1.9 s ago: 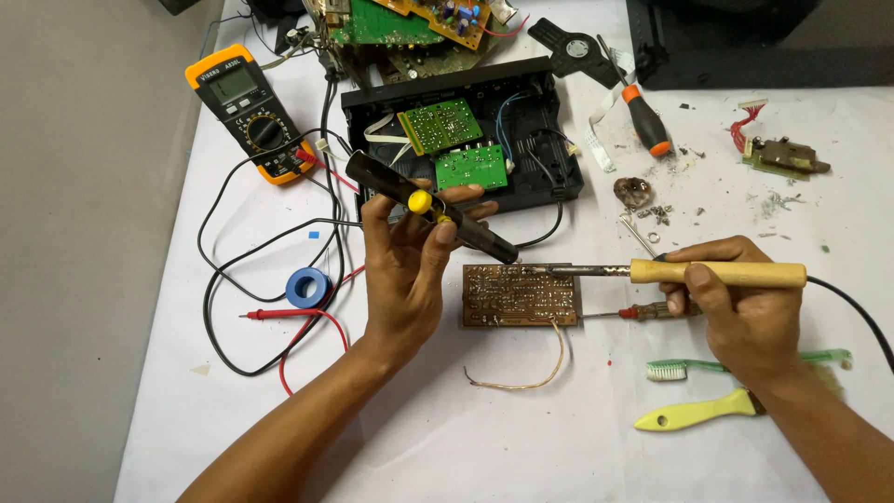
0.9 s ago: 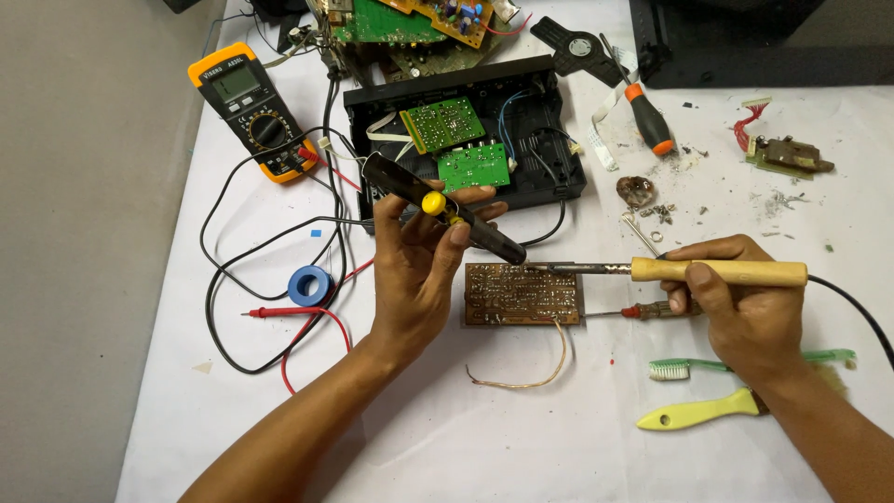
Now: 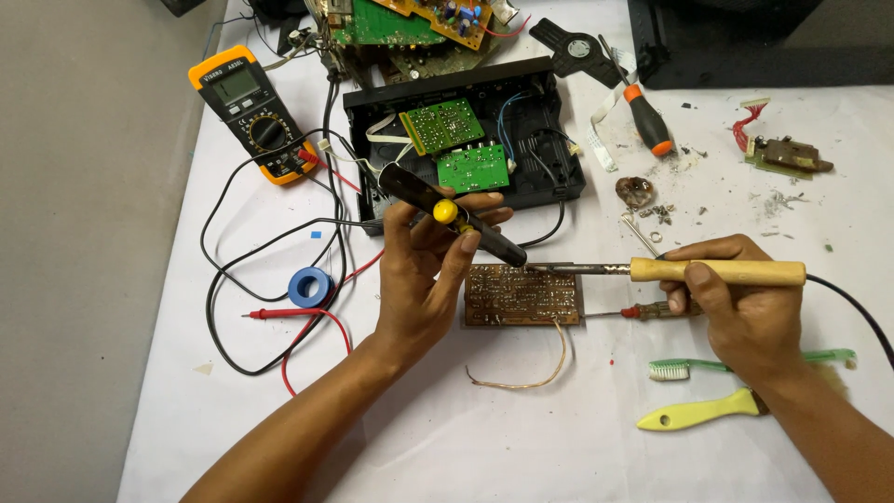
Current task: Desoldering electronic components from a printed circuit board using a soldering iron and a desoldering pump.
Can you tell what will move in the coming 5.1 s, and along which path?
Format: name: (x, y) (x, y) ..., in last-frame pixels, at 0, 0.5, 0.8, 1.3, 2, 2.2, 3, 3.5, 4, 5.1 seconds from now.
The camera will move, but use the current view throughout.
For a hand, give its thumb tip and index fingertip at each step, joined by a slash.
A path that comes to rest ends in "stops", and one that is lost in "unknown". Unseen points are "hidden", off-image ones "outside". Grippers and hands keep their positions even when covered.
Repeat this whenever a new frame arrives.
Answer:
black and yellow desoldering pump: (455, 217) (460, 218) (456, 217) (457, 216) (459, 216) (457, 216) (458, 216) (459, 217) (463, 221) (437, 212)
wooden-handled soldering iron: (659, 270) (662, 271) (660, 270) (660, 270) (662, 272) (660, 270) (660, 270) (662, 272) (661, 272) (680, 266)
left hand: (470, 237)/(450, 206) (475, 239)/(455, 208) (472, 238)/(451, 206) (472, 236)/(451, 206) (473, 238)/(455, 208) (472, 238)/(452, 205) (472, 238)/(454, 207) (473, 238)/(455, 208) (478, 244)/(460, 211) (445, 223)/(420, 197)
right hand: (692, 263)/(678, 260) (694, 264)/(679, 260) (694, 263)/(680, 260) (693, 264)/(677, 259) (693, 265)/(679, 261) (695, 264)/(680, 259) (693, 264)/(679, 260) (694, 264)/(678, 261) (694, 265)/(677, 261) (717, 255)/(698, 257)

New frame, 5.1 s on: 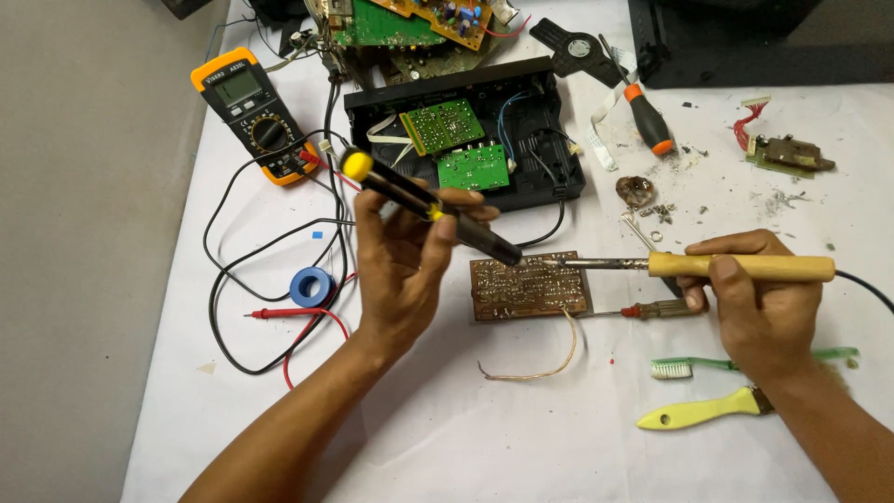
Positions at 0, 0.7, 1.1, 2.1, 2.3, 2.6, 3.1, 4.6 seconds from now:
black and yellow desoldering pump: (436, 211) (318, 205) (350, 207) (427, 201) (435, 205) (444, 208) (451, 213) (431, 201)
left hand: (443, 222)/(419, 196) (218, 157)/(320, 225) (335, 190)/(358, 201) (434, 196)/(419, 192) (445, 203)/(427, 193) (456, 208)/(438, 197) (466, 214)/(446, 206) (437, 197)/(421, 191)

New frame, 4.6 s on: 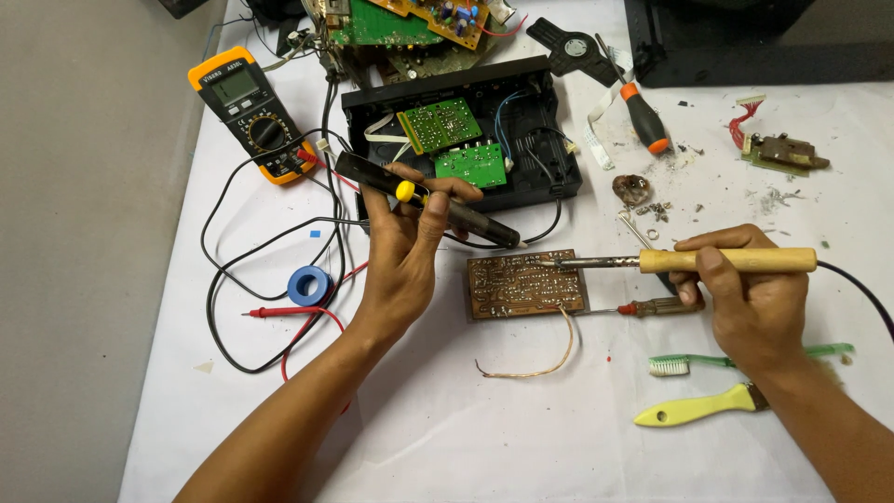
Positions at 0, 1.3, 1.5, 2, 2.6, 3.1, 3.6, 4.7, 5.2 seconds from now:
black and yellow desoldering pump: (429, 200) (450, 212) (451, 213) (455, 217) (344, 189) (358, 207) (385, 192) (420, 198) (398, 195)
wooden-handled soldering iron: (670, 261) (669, 259) (669, 259) (668, 259) (690, 248) (700, 245) (669, 256) (651, 260) (653, 264)
left hand: (435, 196)/(419, 190) (463, 213)/(443, 206) (466, 216)/(445, 205) (471, 216)/(452, 211) (278, 159)/(348, 177) (350, 193)/(362, 215) (392, 191)/(399, 174) (428, 196)/(411, 184) (400, 186)/(384, 174)
right hand: (704, 247)/(685, 253) (704, 246)/(685, 252) (702, 247)/(683, 252) (703, 246)/(686, 251) (730, 236)/(710, 243) (741, 230)/(720, 240) (704, 247)/(689, 246) (682, 253)/(668, 248) (684, 254)/(669, 252)

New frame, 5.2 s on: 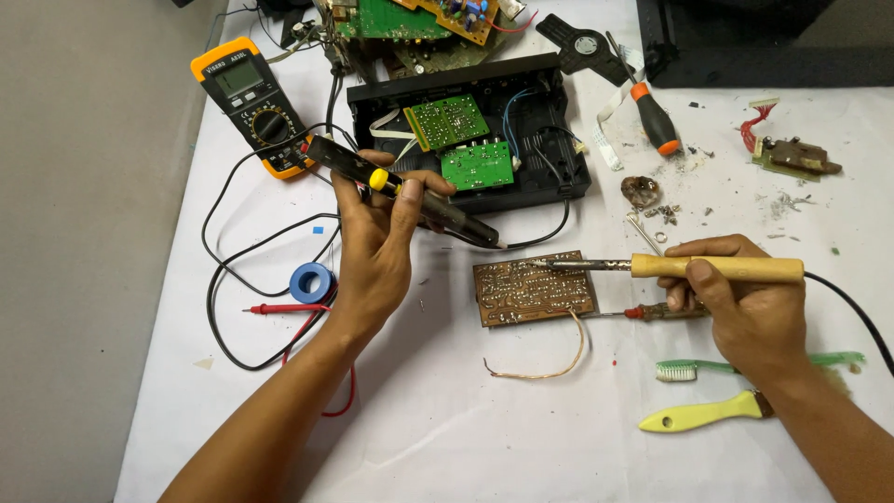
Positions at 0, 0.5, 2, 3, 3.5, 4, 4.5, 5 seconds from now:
black and yellow desoldering pump: (405, 193) (416, 201) (416, 205) (416, 206) (423, 206) stops
wooden-handled soldering iron: (661, 267) (662, 269) (779, 212) (757, 238) (668, 269) (662, 269) stops
left hand: (408, 184)/(392, 171) (423, 194)/(405, 181) (422, 198)/(406, 186) (425, 200)/(407, 184) (431, 201)/(411, 187) stops
right hand: (693, 258)/(678, 256) (695, 262)/(678, 257) (818, 197)/(812, 209) (807, 227)/(784, 231) (702, 260)/(687, 261) (693, 264)/(677, 258) stops

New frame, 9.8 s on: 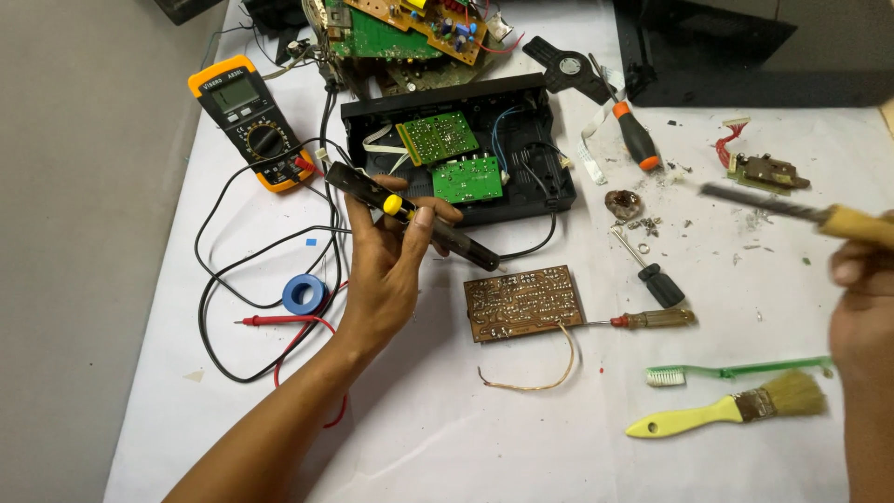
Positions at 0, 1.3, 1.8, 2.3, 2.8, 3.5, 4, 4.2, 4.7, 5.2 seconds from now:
black and yellow desoldering pump: (413, 215) (417, 216) (418, 217) (417, 217) (417, 216) (415, 216) (343, 203) (380, 218) (422, 322) (415, 315)
left hand: (422, 211)/(404, 195) (425, 212)/(406, 199) (426, 212)/(407, 198) (427, 212)/(409, 198) (427, 212)/(408, 197) (424, 211)/(406, 197) (352, 194)/(340, 151) (382, 254)/(397, 229) (502, 358)/(467, 302) (491, 342)/(471, 277)

